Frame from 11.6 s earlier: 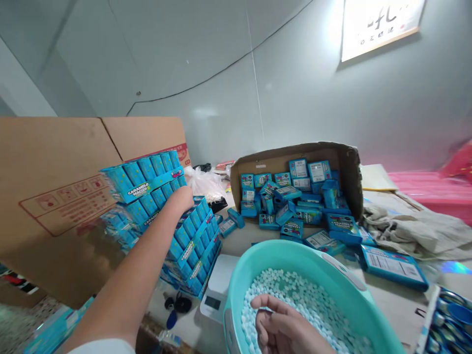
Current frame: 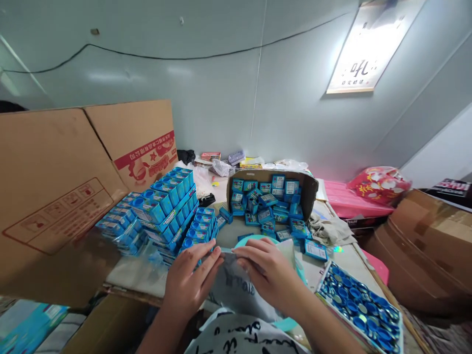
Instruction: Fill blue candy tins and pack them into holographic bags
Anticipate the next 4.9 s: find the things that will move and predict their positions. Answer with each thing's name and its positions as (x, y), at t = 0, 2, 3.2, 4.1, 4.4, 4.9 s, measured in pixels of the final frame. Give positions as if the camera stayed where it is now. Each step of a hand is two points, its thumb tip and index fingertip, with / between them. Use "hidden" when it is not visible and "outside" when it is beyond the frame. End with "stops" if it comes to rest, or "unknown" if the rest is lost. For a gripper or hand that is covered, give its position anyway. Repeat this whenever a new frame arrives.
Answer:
holographic plastic bag: (240, 280) (226, 264) (230, 256) (298, 270) (255, 265) (238, 279)
right hand: (242, 258)/(230, 258) (258, 238)/(251, 232) (264, 246)/(262, 241) (326, 269)/(314, 276) (286, 240)/(272, 250) (246, 240)/(234, 251)

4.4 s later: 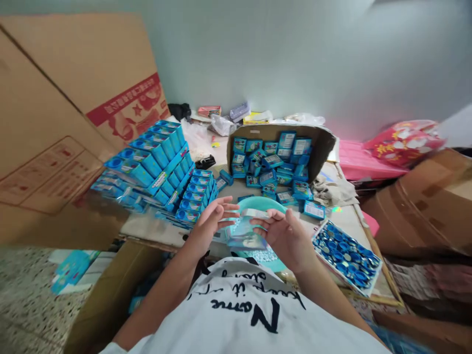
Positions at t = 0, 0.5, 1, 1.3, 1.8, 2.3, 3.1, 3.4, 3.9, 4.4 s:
holographic plastic bag: (249, 228) (231, 242) (226, 247) (221, 248) (236, 239) (248, 230) stops
display tray of blue candy tins: (196, 195) (196, 195) (196, 195) (196, 195) (196, 195) (196, 202) (211, 200) (206, 200) (195, 204) (196, 197)
small white label strip: hidden hidden hidden (192, 240) (182, 240) hidden hidden hidden hidden hidden
left hand: (222, 204)/(232, 199) (199, 220)/(199, 214) (182, 234)/(183, 214) (203, 234)/(209, 231) (177, 225)/(173, 215) (189, 239)/(188, 231) (185, 233)/(187, 214) (190, 230)/(189, 212) (179, 236)/(183, 222) (175, 237)/(165, 200)
right hand: (286, 207)/(269, 217) (241, 206)/(226, 217) (220, 225)/(207, 233) (207, 234)/(191, 236) (207, 222)/(209, 213) (204, 219)/(203, 223) (221, 209)/(214, 213) (214, 208)/(210, 211) (199, 221)/(202, 217) (188, 221)/(186, 217)

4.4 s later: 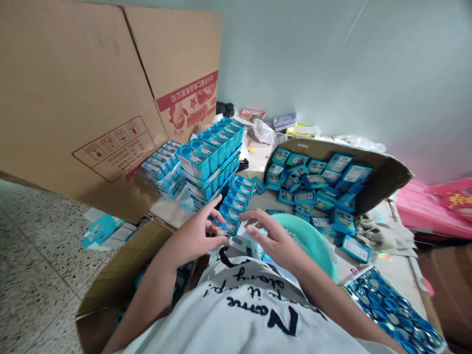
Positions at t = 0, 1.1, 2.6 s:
left hand: (227, 237)/(219, 196) (214, 211)/(212, 220) (216, 212)/(215, 219)
right hand: (247, 226)/(240, 219) (228, 215)/(228, 220) (228, 218)/(226, 217)

